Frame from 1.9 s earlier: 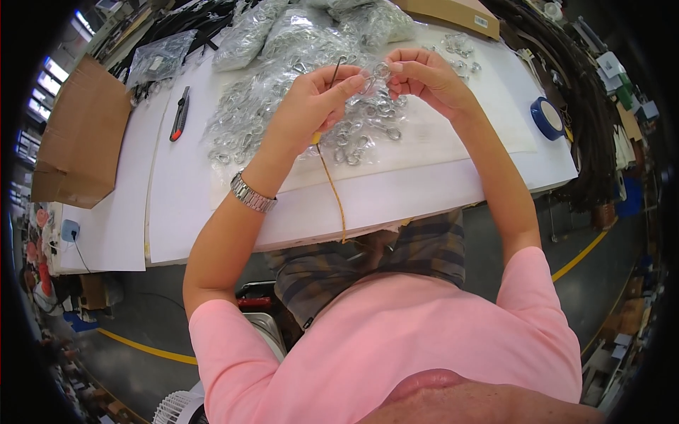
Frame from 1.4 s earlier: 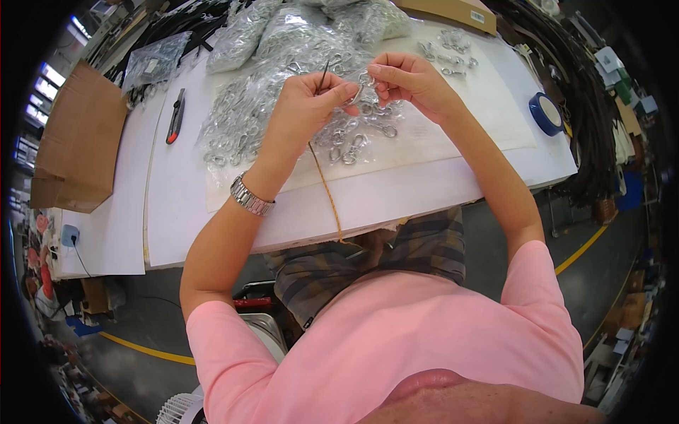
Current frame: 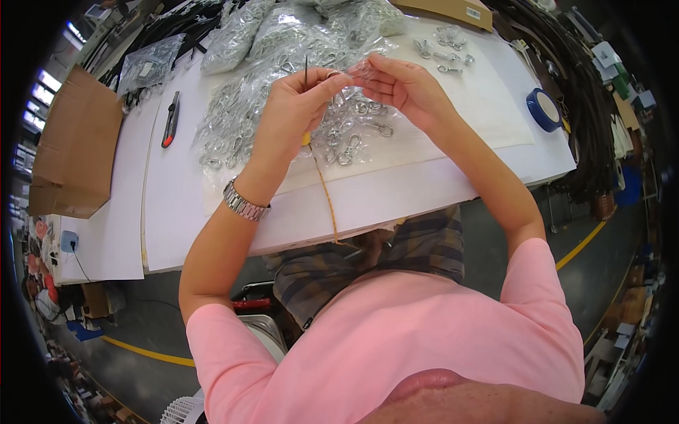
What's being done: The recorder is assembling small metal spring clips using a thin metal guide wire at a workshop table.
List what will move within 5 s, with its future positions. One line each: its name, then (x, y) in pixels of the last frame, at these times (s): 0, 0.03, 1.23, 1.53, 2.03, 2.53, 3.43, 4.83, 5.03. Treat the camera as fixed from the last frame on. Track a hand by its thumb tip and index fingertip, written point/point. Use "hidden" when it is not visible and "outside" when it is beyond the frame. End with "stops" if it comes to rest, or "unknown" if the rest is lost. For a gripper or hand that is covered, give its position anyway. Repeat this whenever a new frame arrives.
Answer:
thin metal awl with yellow handle and cord: (307, 101) (306, 100) (303, 93) (309, 97) (294, 91) (304, 94) (297, 109) (321, 87) (320, 87)
silver metal spring clip: (339, 75) (340, 75) (348, 70) (353, 75) (357, 78) (343, 85) (344, 81) hidden hidden
left hand: (341, 83)/(345, 86) (341, 81)/(346, 84) (337, 70)/(332, 73) (348, 81)/(343, 91) (328, 63)/(334, 73) (338, 77)/(337, 78) (333, 76)/(345, 80) (340, 78)/(345, 86) (339, 78)/(343, 86)
right hand: (380, 53)/(363, 63) (379, 54)/(362, 63) (372, 57)/(355, 59) (368, 61)/(350, 61) (365, 62)/(348, 75) (348, 81)/(339, 100) (359, 76)/(353, 94) (376, 79)/(391, 79) (382, 60)/(387, 61)

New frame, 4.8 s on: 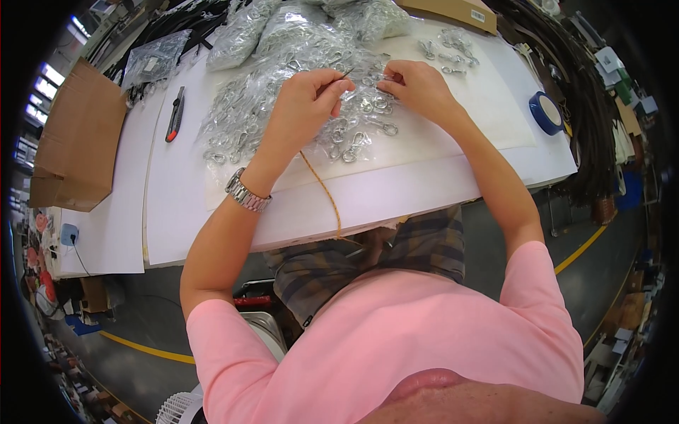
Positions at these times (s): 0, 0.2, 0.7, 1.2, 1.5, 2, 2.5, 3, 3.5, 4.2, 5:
thin metal awl with yellow handle and cord: (327, 90) (325, 90) (310, 119) (309, 84) (345, 85) (321, 75) (318, 85) (318, 85) (335, 107) (324, 94) (323, 86)
silver metal spring clip: (380, 83) (379, 72) (345, 77) (332, 72) (367, 66) (363, 53) (356, 66) (350, 57) (375, 80) (371, 68) (356, 87)
small clear plastic bag: hidden (376, 72) (345, 75) (381, 49) (402, 41) (380, 42) (358, 78) (373, 63) (377, 61) (374, 62) (349, 81)
left hand: (346, 82)/(351, 89) (345, 81)/(349, 89) (336, 67)/(348, 77) (341, 72)/(344, 74) (368, 71)/(365, 66) (347, 54)/(351, 64) (352, 73)/(353, 74) (347, 61)/(351, 67) (365, 85)/(371, 93) (350, 70)/(357, 77) (350, 75)/(351, 71)
right hand: (382, 83)/(396, 83) (388, 64)/(392, 65) (374, 64)/(362, 72) (397, 41)/(392, 43) (413, 30)/(408, 31) (385, 34)/(382, 36) (363, 64)/(356, 69) (383, 54)/(372, 59) (386, 51)/(377, 60) (377, 61)/(361, 57) (356, 93)/(357, 105)

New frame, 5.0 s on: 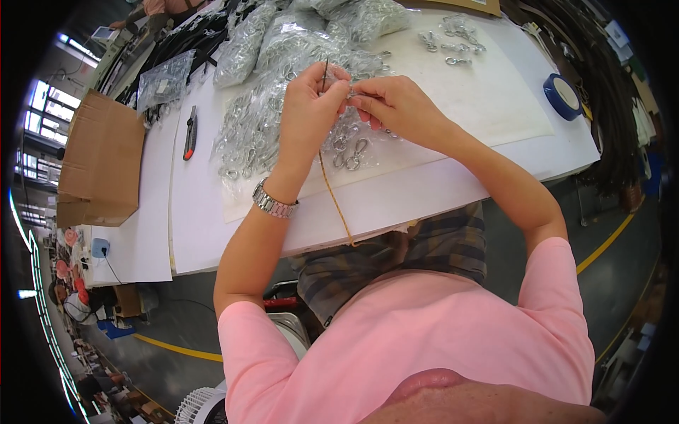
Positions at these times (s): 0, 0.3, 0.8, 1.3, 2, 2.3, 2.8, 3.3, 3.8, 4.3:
thin metal awl with yellow handle and cord: (321, 95) (303, 110) (327, 109) (331, 90) (333, 94) (328, 94) (331, 105) (304, 101) (318, 91) (335, 103)
silver metal spring clip: (351, 94) (348, 86) (356, 81) (417, 47) stops
silver metal spring clip: hidden hidden hidden hidden (388, 79) (370, 75) (381, 100) (370, 92) (370, 74) (372, 107)
left hand: (346, 81)/(347, 77) (321, 73)/(332, 72) (351, 86)/(363, 77) (347, 76)/(356, 77) (357, 84)/(362, 87) (354, 75)/(353, 78) (371, 91)/(357, 108) (323, 59)/(329, 76) (347, 72)/(353, 86) (373, 94)/(362, 108)
right hand: (354, 99)/(358, 110) (360, 86)/(360, 103) (362, 81)/(366, 99) (418, 49)/(416, 42) (401, 86)/(403, 82) (382, 59)/(382, 56) (377, 86)/(373, 89) (384, 101)/(387, 104) (378, 66)/(379, 70) (373, 110)/(372, 111)

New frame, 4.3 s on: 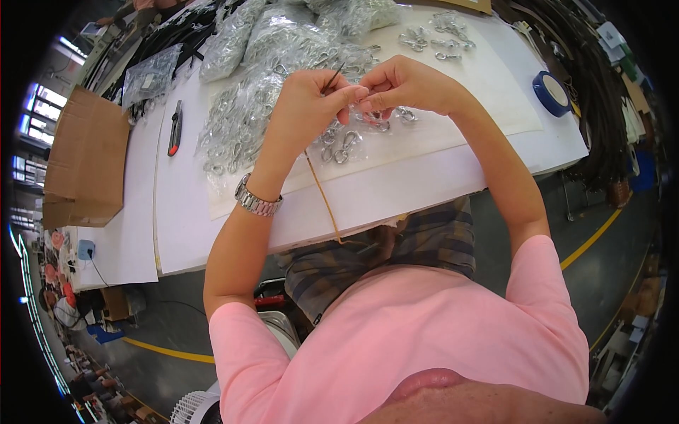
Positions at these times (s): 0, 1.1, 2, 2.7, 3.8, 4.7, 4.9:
thin metal awl with yellow handle and cord: (324, 95) (329, 108) (299, 87) (309, 88) (306, 86) (312, 112) (315, 109)
silver metal spring clip: (361, 100) (361, 83) (336, 67) (349, 63) (352, 85) (347, 73) (345, 71)
left hand: (362, 87)/(351, 101) (363, 87)/(367, 95) (331, 60)/(336, 60) (343, 68)/(336, 78) (335, 62)/(343, 65) (346, 79)/(362, 73) (338, 73)/(344, 58)
right hand: (362, 103)/(360, 103) (363, 52)/(348, 71) (372, 45)/(354, 57) (363, 53)/(344, 60) (356, 67)/(343, 87) (354, 75)/(354, 90) (351, 79)/(344, 88)

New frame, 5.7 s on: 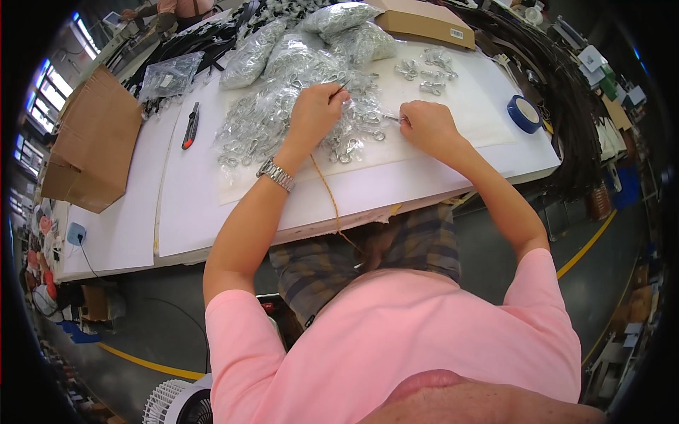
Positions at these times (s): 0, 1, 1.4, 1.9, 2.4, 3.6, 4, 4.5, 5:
thin metal awl with yellow handle and cord: (331, 100) (314, 104) (323, 112) (331, 117) (331, 118) (332, 107) (319, 105) (327, 104) (314, 113)
silver metal spring clip: (396, 119) (352, 90) (359, 93) (362, 98) (357, 96) (356, 89) (365, 89) (352, 101) (353, 90)
left hand: (346, 92)/(344, 98) (337, 80)/(340, 99) (348, 92)/(350, 101) (357, 102)/(360, 107) (360, 108)/(359, 111) (356, 95)/(355, 92) (345, 82)/(350, 90) (347, 94)/(347, 97) (336, 84)/(344, 87)
right hand: (408, 121)/(412, 120) (362, 77)/(361, 84) (364, 79)/(362, 84) (370, 73)/(366, 81) (369, 82)/(356, 89) (370, 84)/(356, 89) (368, 83)/(357, 81) (354, 112)/(349, 108) (363, 95)/(361, 109)

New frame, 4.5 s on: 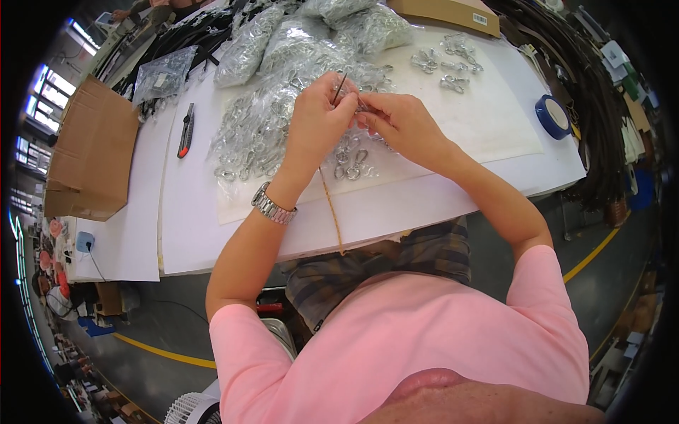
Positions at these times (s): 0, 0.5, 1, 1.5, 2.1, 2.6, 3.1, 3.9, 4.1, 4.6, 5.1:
thin metal awl with yellow handle and cord: (332, 105) (317, 117) (330, 127) (344, 96) (344, 99) (333, 96) (328, 112) (327, 98) (318, 97) (341, 102) (315, 97)
silver metal spring clip: hidden hidden hidden hidden hidden (379, 81) (364, 72) (356, 102) (360, 94) (357, 86) (357, 84)
left hand: (355, 94)/(355, 96) (341, 82)/(352, 84) (362, 102)/(374, 92) (357, 94)/(363, 89) (362, 92)/(367, 97) (352, 90)/(357, 94) (350, 84)/(357, 91) (354, 91)/(344, 106) (345, 77)/(340, 95) (367, 85)/(358, 95) (344, 74)/(345, 90)
right hand: (364, 114)/(358, 109) (374, 95)/(371, 111) (373, 95)/(372, 110) (427, 67)/(428, 56) (403, 77)/(404, 75) (385, 81)/(386, 77) (375, 76)/(371, 72) (367, 108)/(359, 109) (366, 98)/(359, 99) (364, 93)/(362, 83) (372, 79)/(375, 84)

